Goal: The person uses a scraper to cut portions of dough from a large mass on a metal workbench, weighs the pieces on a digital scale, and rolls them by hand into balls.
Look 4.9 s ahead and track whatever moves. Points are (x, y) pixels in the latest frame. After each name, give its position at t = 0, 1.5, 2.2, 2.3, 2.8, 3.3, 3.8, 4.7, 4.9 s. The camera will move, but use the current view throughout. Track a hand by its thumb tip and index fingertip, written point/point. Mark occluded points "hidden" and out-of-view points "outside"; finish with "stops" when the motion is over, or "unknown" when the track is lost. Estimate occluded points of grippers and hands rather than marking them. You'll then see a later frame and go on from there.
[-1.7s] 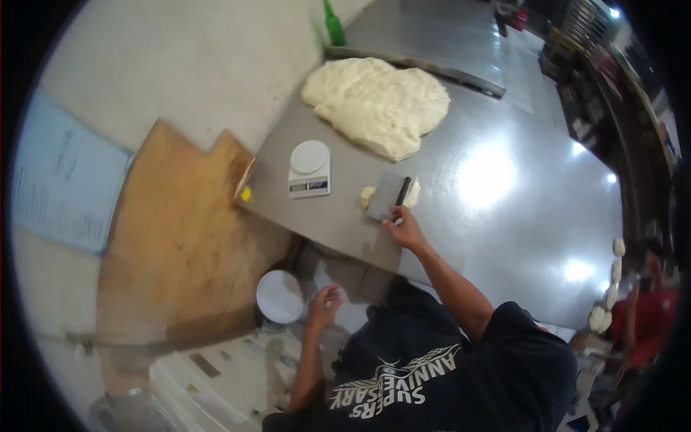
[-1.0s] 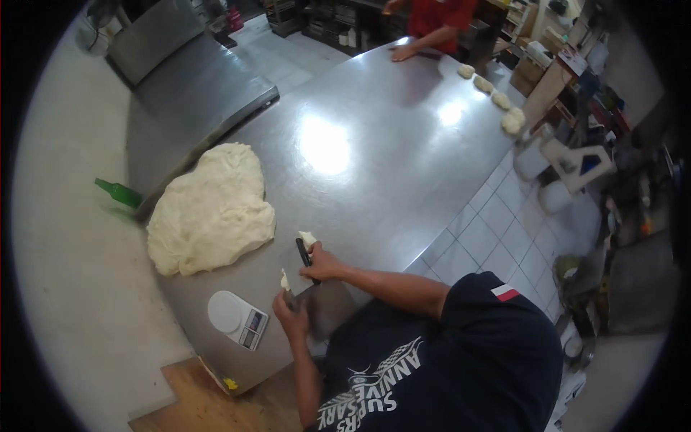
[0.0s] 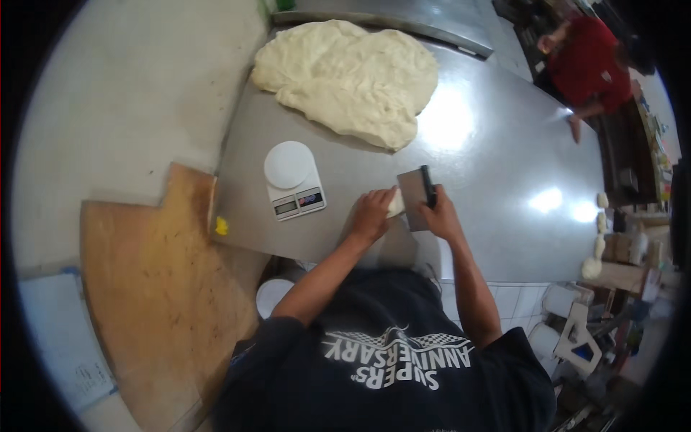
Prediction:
metal dough scraper with black handle: (417, 198) (426, 198) (395, 187) (392, 181) (405, 193) (426, 200) (426, 194) (402, 198) (415, 198)
small irregular dough piece: (395, 203) (402, 196) (419, 182) (419, 182) (419, 182) (400, 193) (407, 196) (420, 182) (415, 184)
left hand: (394, 217)/(396, 188) (400, 207)/(398, 198) (386, 205)/(382, 200) (376, 198)/(373, 192) (335, 177)/(324, 157) (398, 199)/(397, 190) (402, 199)/(402, 188) (327, 168)/(312, 146) (391, 199)/(393, 184)
right hand: (420, 203)/(430, 194) (425, 199)/(425, 197) (401, 199)/(409, 189) (398, 196)/(407, 184) (401, 196)/(405, 189) (423, 202)/(431, 198) (426, 198)/(438, 193) (400, 202)/(411, 190) (411, 201)/(416, 194)

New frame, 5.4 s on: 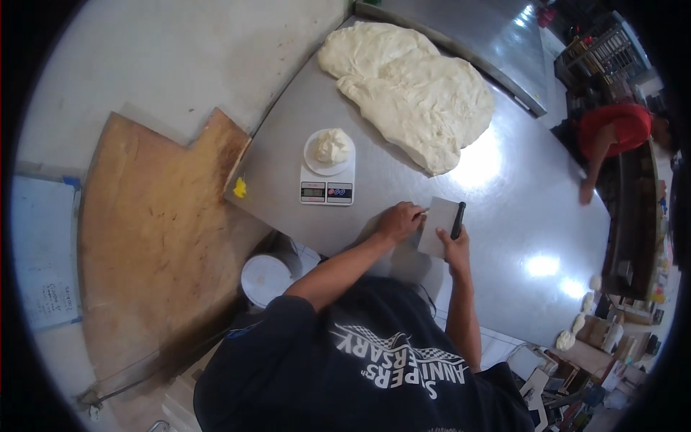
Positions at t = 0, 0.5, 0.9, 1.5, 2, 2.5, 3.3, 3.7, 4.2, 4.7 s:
metal dough scraper with black handle: (443, 227) (428, 216) (418, 217) (442, 226) (429, 224) (423, 220) (444, 229) (442, 228) (426, 231) (423, 233)
small irregular dough piece: (424, 213) (443, 214) (443, 214) hidden hidden hidden (427, 206) (424, 209) (427, 211) (430, 212)
left hand: (421, 217)/(421, 213) (415, 213)/(413, 210) (336, 152)/(327, 134) (424, 218)/(428, 210) (412, 219)/(412, 215) (343, 153)/(341, 139) (422, 212)/(426, 196) (423, 210)/(419, 204) (403, 217)/(403, 202) (352, 162)/(344, 133)
right hand: (439, 228)/(445, 223) (424, 226)/(438, 223) (413, 223)/(428, 220) (439, 228)/(443, 223) (426, 234)/(438, 230) (419, 228)/(433, 223) (440, 229)/(444, 225) (438, 229)/(443, 225) (422, 235)/(432, 232) (418, 240)/(429, 236)

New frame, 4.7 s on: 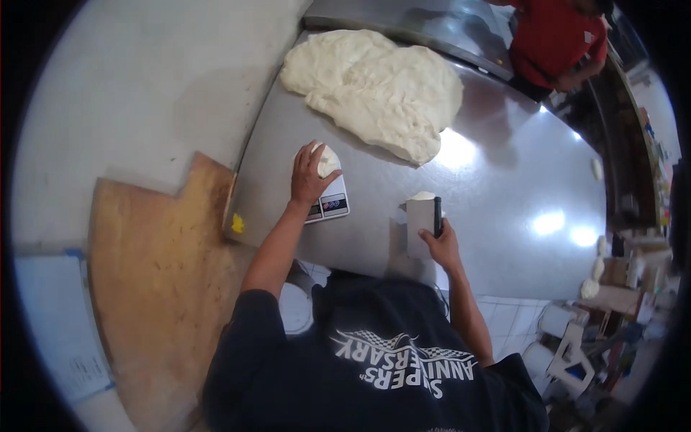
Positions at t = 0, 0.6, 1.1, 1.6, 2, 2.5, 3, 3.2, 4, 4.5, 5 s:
metal dough scraper with black handle: (423, 222) (428, 246) (494, 282) (513, 354) (502, 355) (506, 280) (434, 209) (422, 225) (459, 128) (447, 61) (445, 56)
round dough portion: (326, 161) (284, 142) (467, 219) (595, 293) (581, 287) stops
small irregular dough piece: (423, 197) (423, 197) (423, 197) (426, 200) (428, 202) (430, 206) (422, 206) (402, 220) (377, 220) stops
left hand: (338, 173)/(323, 147) (266, 134)/(278, 130) (470, 200)/(475, 199) (595, 298)/(604, 290) (555, 300)/(571, 286) (441, 215)/(438, 184) (430, 220)/(425, 195) (411, 222)/(404, 204) (414, 102)/(414, 81) (436, 65)/(436, 58) (427, 70)/(429, 66)
right hand: (421, 231)/(430, 224) (427, 248)/(435, 246) (495, 286)/(496, 286) (515, 352)/(511, 355) (505, 351)/(502, 352) (505, 285)/(508, 279) (430, 208)/(432, 203) (424, 225)/(423, 219) (457, 128)/(467, 126) (444, 58)/(459, 57) (441, 63)/(453, 62)

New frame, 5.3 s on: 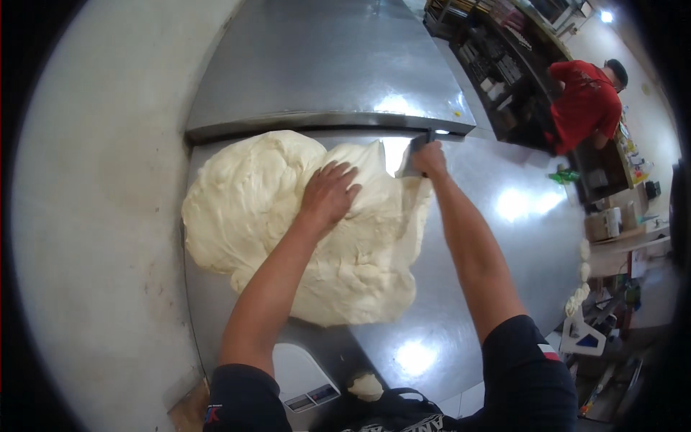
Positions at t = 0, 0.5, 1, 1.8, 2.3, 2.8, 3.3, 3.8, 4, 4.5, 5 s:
metal dough scraper with black handle: (413, 154) (407, 180) (407, 174) (405, 193) (422, 221) (396, 228) (457, 238) (415, 274) (410, 264) (457, 267) (440, 245)
long thick dough strip: hidden hidden hidden (433, 185) (428, 201) (433, 212) stops
left hand: (358, 187)/(353, 169) (394, 196)/(392, 171) (373, 217)/(369, 192) (390, 244)/(387, 213) (380, 253)/(370, 223) (386, 275)/(384, 247) (380, 277)/(375, 250) unknown
right hand: (414, 151)/(434, 147) (401, 183)/(420, 174) (405, 175)/(422, 165) (399, 208)/(414, 197) (434, 228)/(447, 216) (394, 242)/(406, 234) (461, 241)/(474, 232) (410, 288)/(425, 280) (405, 278)/(419, 270) (458, 271)/(471, 262) (445, 246)/(456, 231)

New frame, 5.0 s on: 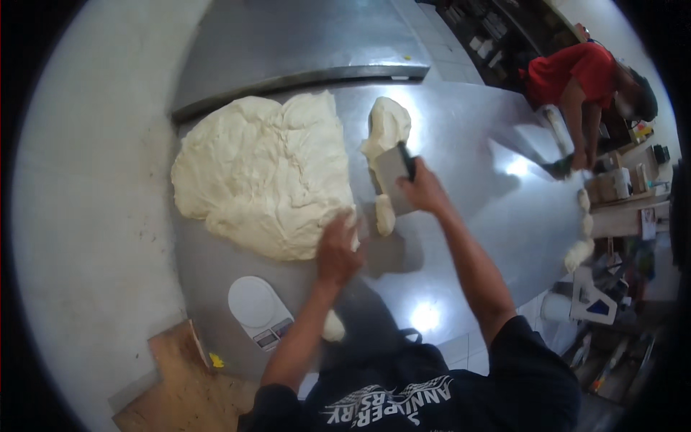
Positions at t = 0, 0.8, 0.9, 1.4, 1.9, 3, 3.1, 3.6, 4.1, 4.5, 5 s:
metal dough scraper with black handle: (395, 178) (362, 140) (363, 161) (457, 254) (428, 293) (361, 308) (363, 310) (375, 309) (387, 316) (395, 318) (361, 312)
small irregular dough piece: (333, 326) (333, 326) (333, 326) (333, 326) (331, 310) hidden hidden hidden hidden hidden hidden
long thick dough strip: (385, 146) (388, 166) (392, 181) (417, 312) (398, 352) stops
round dough portion: hidden hidden hidden hidden hidden (314, 315) (281, 304) (254, 291) (253, 283) (306, 304) (342, 321)
left hand: (367, 242)/(360, 218) (409, 224)/(369, 196) (410, 224)/(367, 198) (360, 340)/(361, 314) (366, 332)/(338, 298) (318, 332)/(300, 311) (289, 322)/(261, 295) (351, 329)/(350, 310) (265, 299)/(245, 277) (315, 317)/(298, 298) (346, 335)/(342, 316)
right hand: (399, 178)/(411, 165) (378, 158)/(365, 144) (386, 185)/(368, 169) (458, 257)/(463, 247) (428, 294)/(435, 286) (357, 309)/(363, 297) (361, 310)/(365, 298) (373, 309)/(372, 302) (385, 317)/(385, 306) (392, 318)/(397, 304) (362, 321)/(374, 309)

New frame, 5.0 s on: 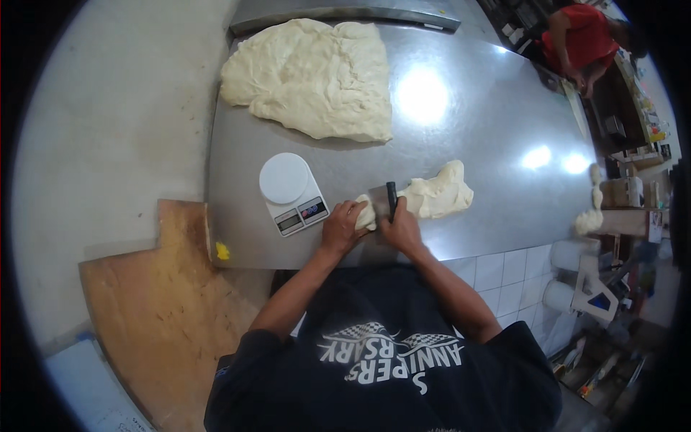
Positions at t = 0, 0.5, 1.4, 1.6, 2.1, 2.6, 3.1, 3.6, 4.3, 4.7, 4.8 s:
metal dough scraper with black handle: (384, 206) (381, 211) (393, 214) (390, 213) (373, 208) (365, 212) (386, 210) (378, 207) (309, 182) (338, 154) (360, 163)
round dough portion: (364, 214) (315, 187) (289, 175) (289, 175) (289, 175) (289, 175) (289, 175) (289, 175) (280, 175) (287, 177) (287, 177)
left hand: (366, 230)/(366, 204) (324, 198)/(312, 171) (367, 218)/(364, 208) (365, 219)/(361, 211) (347, 210)/(345, 204) (277, 182)/(277, 172) (357, 215)/(362, 206) (313, 188)/(303, 183) (293, 187)/(291, 186) (368, 222)/(367, 214) (369, 218)/(368, 208)
right hand: (384, 217)/(397, 205) (381, 211)/(392, 200) (391, 218)/(401, 206) (388, 218)/(402, 207) (372, 218)/(385, 205) (361, 217)/(374, 206) (384, 211)/(392, 204) (374, 208)/(383, 199) (315, 187)/(325, 169) (339, 155)/(349, 146) (359, 162)/(369, 154)

